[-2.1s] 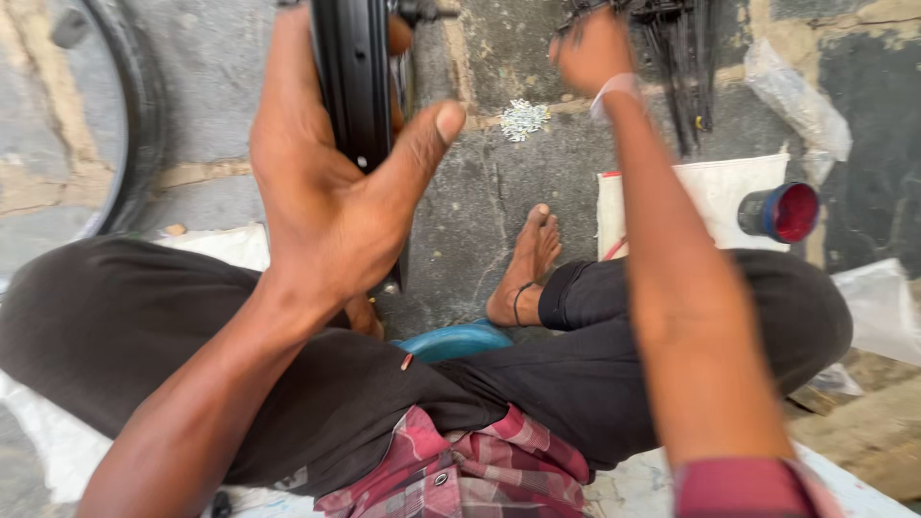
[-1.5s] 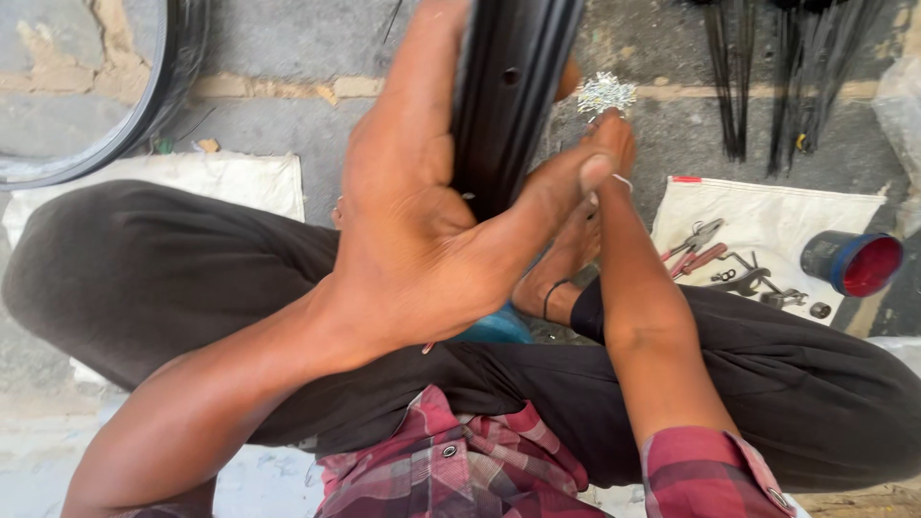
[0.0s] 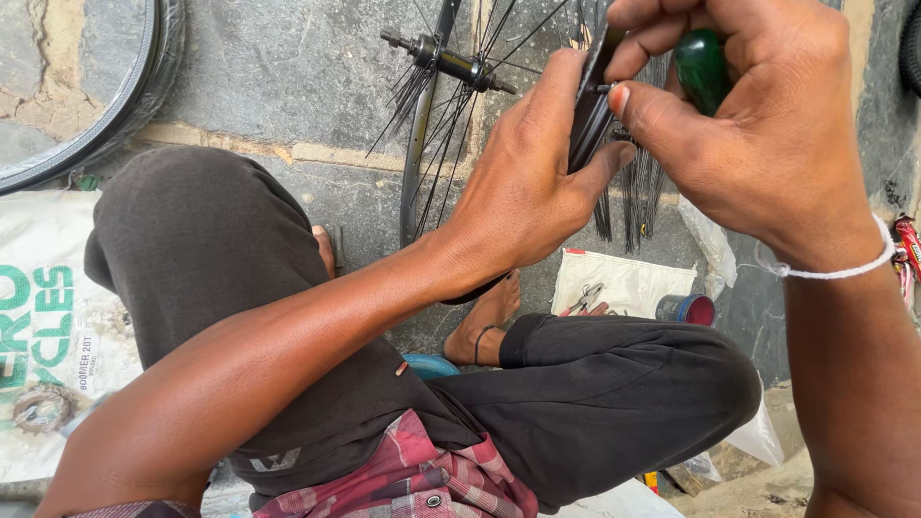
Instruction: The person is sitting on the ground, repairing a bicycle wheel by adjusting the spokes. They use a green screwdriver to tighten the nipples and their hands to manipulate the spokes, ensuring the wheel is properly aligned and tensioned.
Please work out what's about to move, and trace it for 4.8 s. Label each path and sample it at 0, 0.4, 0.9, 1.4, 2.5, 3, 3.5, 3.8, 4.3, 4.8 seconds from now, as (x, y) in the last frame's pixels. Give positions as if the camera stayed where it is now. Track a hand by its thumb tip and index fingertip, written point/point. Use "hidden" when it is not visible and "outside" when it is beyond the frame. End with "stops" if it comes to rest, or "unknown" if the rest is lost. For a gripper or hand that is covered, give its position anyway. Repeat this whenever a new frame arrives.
black spoked bicycle wheel: (482, 79) (471, 75) (467, 71) (479, 57) (452, 66) (445, 63) (442, 69) (448, 71) (440, 73) (454, 64)
green-handled screwdriver: (701, 68) (697, 62) (675, 96) (683, 90) (749, 103) (743, 98) (685, 89) (698, 105) (725, 83) (740, 93)
left hand: (625, 156)/(594, 89) (627, 152)/(600, 67) (616, 132)/(594, 89) (636, 138)/(601, 58) (638, 122)/(578, 115) (643, 122)/(581, 115) (636, 127)/(582, 106) (648, 131)/(586, 118) (638, 123)/(580, 113) (643, 125)/(583, 115)
right hand: (643, 94)/(638, 35) (613, 96)/(620, 29) (604, 83)/(619, 77) (740, 18)/outside (764, 126)/(917, 43) (728, 121)/outside (671, 116)/outside (664, 109)/outside (704, 121)/outside (705, 89)/outside

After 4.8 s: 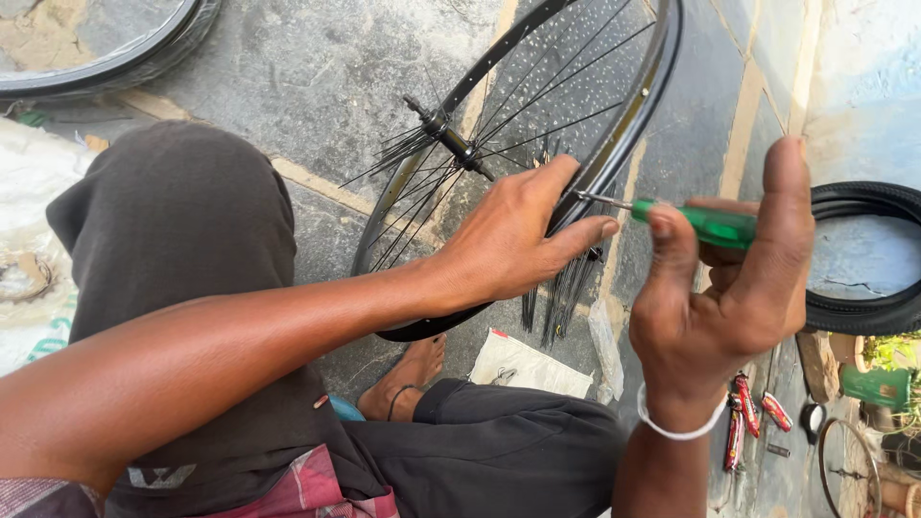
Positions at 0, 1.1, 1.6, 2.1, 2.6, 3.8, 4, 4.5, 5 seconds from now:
black spoked bicycle wheel: (486, 151) (548, 181) (549, 178) (492, 156) (491, 149) (502, 152) (534, 181) (451, 171) (439, 159)
green-handled screwdriver: (684, 219) outside outside hidden hidden hidden hidden (653, 263) (632, 275)
left hand: (613, 228)/(570, 212) (576, 231)/(541, 215) (576, 240)/(536, 236) (436, 47)/(413, 68) (415, 49)/(409, 35) (359, 102)/(368, 75) (493, 266)/(485, 199) (577, 245)/(525, 239) (586, 246)/(537, 248)
right hand: (662, 211)/(789, 165) (618, 244)/(718, 159) (620, 232)/(829, 150) (593, 211)/(642, 184) (512, 241)/(534, 182) (515, 375)/(497, 293) (554, 310)/(566, 255) (664, 268)/(741, 244) (635, 274)/(701, 269)

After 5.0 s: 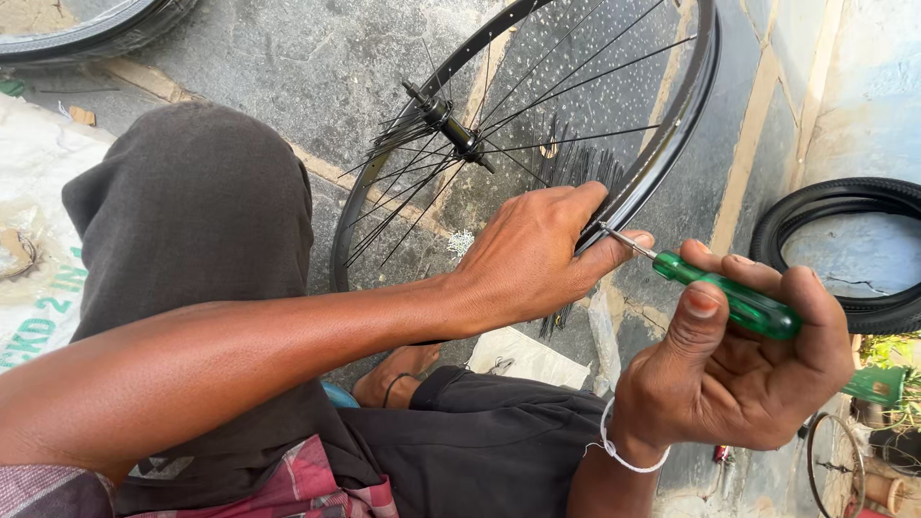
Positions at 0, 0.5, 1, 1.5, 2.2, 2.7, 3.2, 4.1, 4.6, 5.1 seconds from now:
black spoked bicycle wheel: (489, 137) (481, 136) (483, 136) (476, 134) (507, 203) (563, 197) (487, 157) (526, 143) (542, 140) (510, 133)
green-handled screwdriver: (705, 285) (683, 279) (673, 280) (689, 289) (504, 248) (374, 308) stops
left hand: (645, 246)/(585, 243) (641, 246)/(579, 245) (640, 253)/(580, 251) (635, 248)/(575, 241) (588, 120)/(541, 159) (608, 137)/(567, 163) (621, 155)/(593, 155) (531, 227)/(548, 165) (552, 224)/(554, 150) (547, 237)/(545, 166)
right hand: (708, 283)/(788, 285) (683, 268)/(810, 261) (677, 248)/(824, 252) (683, 276)/(831, 262) (492, 250)/(523, 234) (459, 216)/(452, 215) (366, 151)/(360, 147) (466, 180)/(463, 180) (487, 179)/(466, 167) (443, 159)/(447, 170)

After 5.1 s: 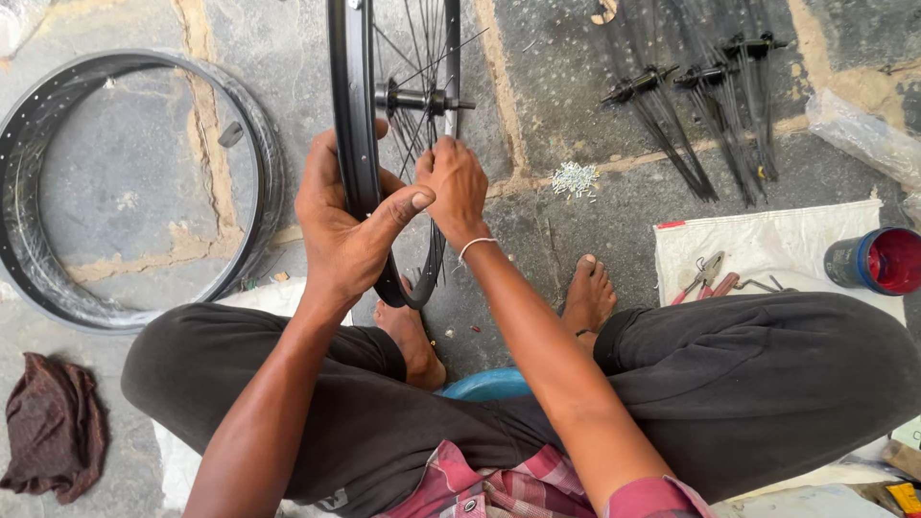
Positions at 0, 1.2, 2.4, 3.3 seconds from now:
black spoked bicycle wheel: (406, 101) (381, 89) (340, 99) (325, 117)
left hand: (428, 189)/(378, 131) (433, 164)/(379, 99) (416, 152)/(353, 79) (435, 138)/(392, 105)
right hand: (428, 152)/(440, 157) (591, 210)/(601, 210) (383, 67)/(382, 57) (337, 21)/(348, 10)

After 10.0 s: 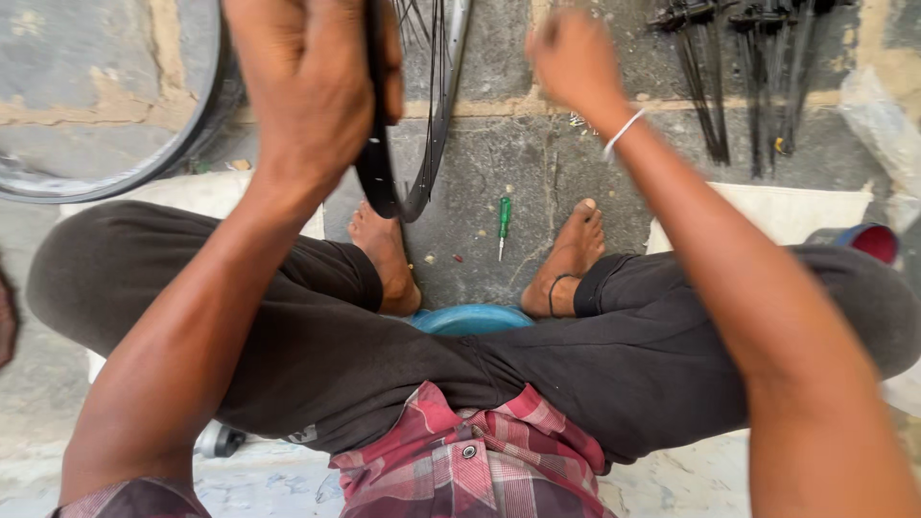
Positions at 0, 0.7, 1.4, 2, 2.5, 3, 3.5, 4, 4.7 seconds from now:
black spoked bicycle wheel: (410, 50) outside outside (270, 11) (259, 11) (253, 13) (262, 12) (257, 5) (265, 8)
green-handled screwdriver: (504, 226) outside outside outside outside outside outside outside (658, 21)
left hand: outside/(383, 25) outside outside/(377, 11) outside/(393, 21) outside/(382, 10) outside/(374, 11) outside/(388, 23) outside/(382, 11) outside
right hand: (534, 59)/(543, 62) outside unknown

